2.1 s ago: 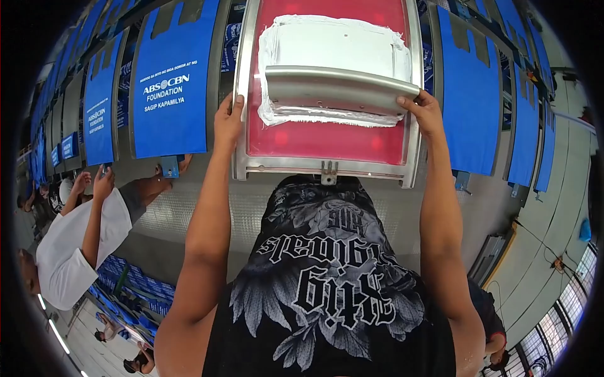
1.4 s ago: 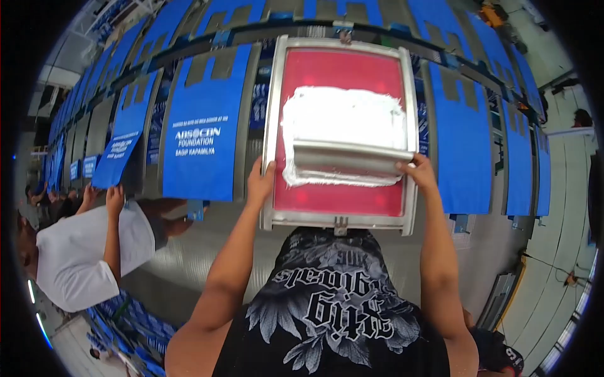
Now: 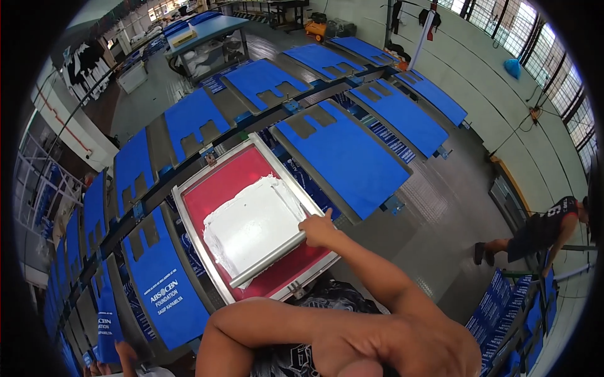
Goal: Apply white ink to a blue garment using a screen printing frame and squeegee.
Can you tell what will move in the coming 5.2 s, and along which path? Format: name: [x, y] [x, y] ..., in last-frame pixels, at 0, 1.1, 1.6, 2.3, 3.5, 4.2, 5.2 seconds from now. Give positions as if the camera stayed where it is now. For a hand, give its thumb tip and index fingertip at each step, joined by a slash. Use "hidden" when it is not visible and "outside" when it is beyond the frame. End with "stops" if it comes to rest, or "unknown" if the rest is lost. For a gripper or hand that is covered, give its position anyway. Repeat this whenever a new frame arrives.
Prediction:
metal-handled squeegee: [269, 258] [277, 255] [275, 257] [272, 258] [268, 258] [274, 260] [254, 226]
left hand: [326, 370]/outside [144, 373]/outside outside outside [297, 331]/[314, 308] [255, 320]/[245, 312] [228, 258]/[225, 245]
right hand: [314, 239]/[306, 232] [317, 237]/[310, 231] [317, 237]/[310, 231] [315, 238]/[307, 231] [309, 238]/[303, 232] [317, 237]/[307, 231] [294, 201]/[281, 197]

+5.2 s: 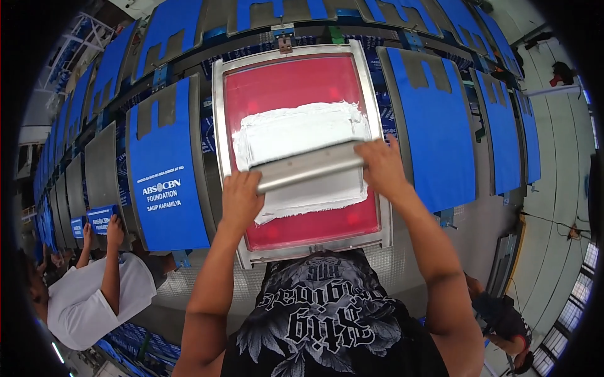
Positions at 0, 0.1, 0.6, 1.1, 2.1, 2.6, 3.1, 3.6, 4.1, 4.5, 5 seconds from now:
metal-handled squeegee: [310, 167] [310, 140] [314, 177] [308, 204] [305, 176] [309, 205] [310, 219] [297, 118] [289, 109] [294, 156] [316, 198]
left hand: [257, 188]/[260, 173] [258, 164]/[261, 149] [255, 188]/[262, 171] [258, 222]/[260, 206] [260, 189]/[260, 177] [261, 217]/[264, 203] [258, 224]/[264, 213] [252, 127]/[237, 111] [323, 261]/[323, 269] [324, 266]/[324, 278] [323, 256]/[322, 270]
right hand: [371, 162]/[360, 147] [372, 137]/[360, 125] [376, 178]/[364, 167] [368, 205]/[359, 193] [361, 173]/[351, 161] [368, 200]/[354, 187] [369, 211]/[357, 199] [358, 114]/[346, 105] [342, 106]/[329, 94] [343, 157]/[325, 145] [361, 201]/[347, 194]

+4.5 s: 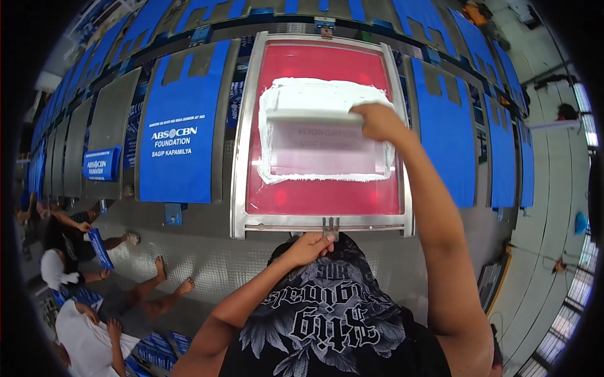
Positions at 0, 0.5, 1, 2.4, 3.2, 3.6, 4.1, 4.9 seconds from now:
metal-handled squeegee: [323, 121] [342, 156] [331, 138] [338, 112] [363, 172] [330, 208] stops
left hand: [333, 236]/[330, 251] [331, 230]/[326, 246] [327, 232]/[324, 245] [268, 246]/[268, 247] [236, 233]/[236, 235] [228, 231]/[227, 231] [225, 218]/[224, 223] [236, 176]/[244, 186]
right hand: [369, 129]/[353, 116] [384, 166]/[373, 156] [366, 143]/[356, 134] [374, 123]/[360, 108] [363, 195]/[360, 183] [312, 214]/[311, 207] [317, 221]/[306, 223] [406, 182]/[397, 193]

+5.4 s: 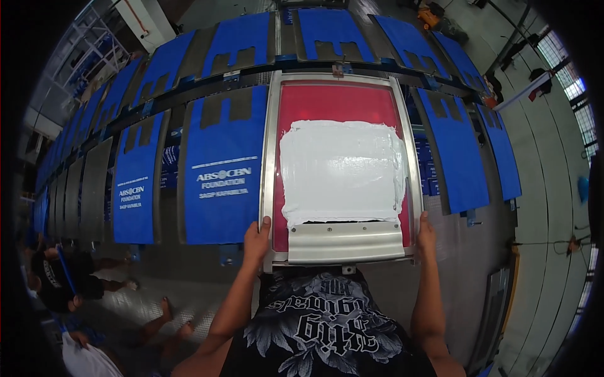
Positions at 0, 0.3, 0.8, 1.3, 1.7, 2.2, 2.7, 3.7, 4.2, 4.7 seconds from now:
aluminum screen printing frame with red mesh: [340, 166] [360, 164] [356, 160] stops
metal-handled squeegee: [345, 242] [377, 232] [375, 225] [374, 225] [373, 225] [373, 225] [373, 225] [372, 146] [363, 128] [380, 209]
left hand: [265, 218]/[263, 233] [305, 216]/[296, 229] [302, 210]/[299, 220] [306, 216]/[297, 212] [306, 304]/[301, 303] [305, 300]/[299, 294] [331, 244]/[322, 244] [378, 256]/[370, 261] [338, 132]/[338, 111] [340, 223]/[343, 208]
right hand: [423, 213]/[414, 224] [438, 199]/[429, 211] [430, 193]/[424, 204] [429, 197]/[429, 203] [419, 229]/[422, 227] [424, 194]/[416, 192] [419, 215]/[425, 216] [391, 148]/[386, 141] [398, 127]/[393, 119] [422, 204]/[413, 195]

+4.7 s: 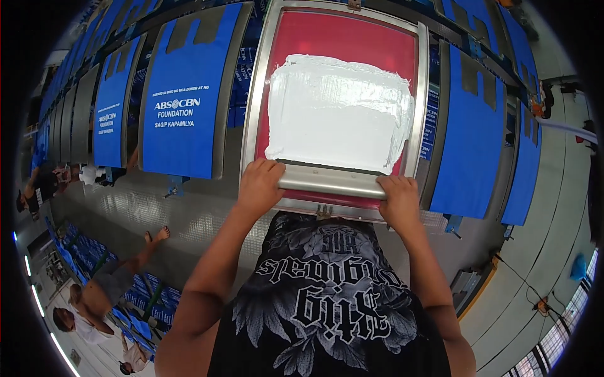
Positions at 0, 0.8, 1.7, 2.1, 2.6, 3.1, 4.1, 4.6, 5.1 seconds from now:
metal-handled squeegee: [332, 180] [337, 154] [344, 91] [334, 171] [336, 166] [349, 70] [337, 54] [334, 179] [341, 148]
left hand: [278, 183]/[284, 168] [279, 153]/[283, 141] [296, 92]/[293, 81] [278, 173]/[288, 162] [278, 164]/[286, 154] [304, 74]/[299, 57] [330, 235]/[329, 243] [329, 227]/[327, 236] [301, 203]/[293, 203]
right hand: [391, 194]/[383, 178] [402, 171]/[391, 154] [400, 108]/[392, 95] [390, 187]/[381, 169] [397, 182]/[388, 165] [407, 89]/[395, 76] [386, 66]/[369, 48] [374, 196]/[365, 178] [399, 170]/[404, 154]

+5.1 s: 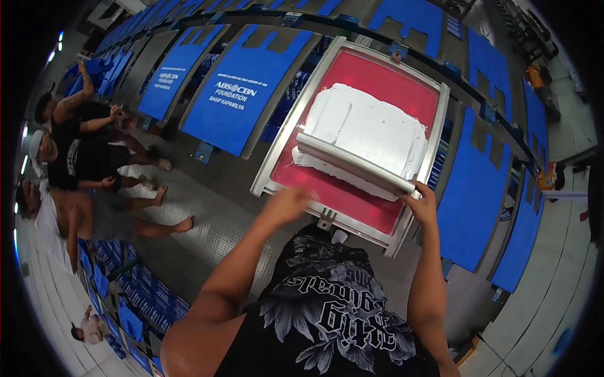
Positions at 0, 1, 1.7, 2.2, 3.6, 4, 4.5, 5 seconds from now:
aluminum screen printing frame with red mesh: [362, 138] [468, 199] [458, 204] [459, 192] stops
metal-handled squeegee: [357, 166] [469, 223] [466, 219] [461, 236] [464, 236] [467, 231] [477, 207] [482, 187]
left hand: [310, 198]/[302, 199] [416, 206]/[407, 197] [414, 200]/[400, 191] [446, 223]/[443, 199] [438, 230]/[447, 220] [438, 223]/[446, 211] [456, 196]/[457, 184] [465, 177]/[464, 170]
right hand: [402, 194]/[408, 182] [498, 246]/[498, 237] [494, 240]/[495, 230] [491, 256]/[492, 246] [483, 254]/[484, 241] [489, 253]/[487, 240] [499, 228]/[496, 218] [501, 211]/[498, 199]

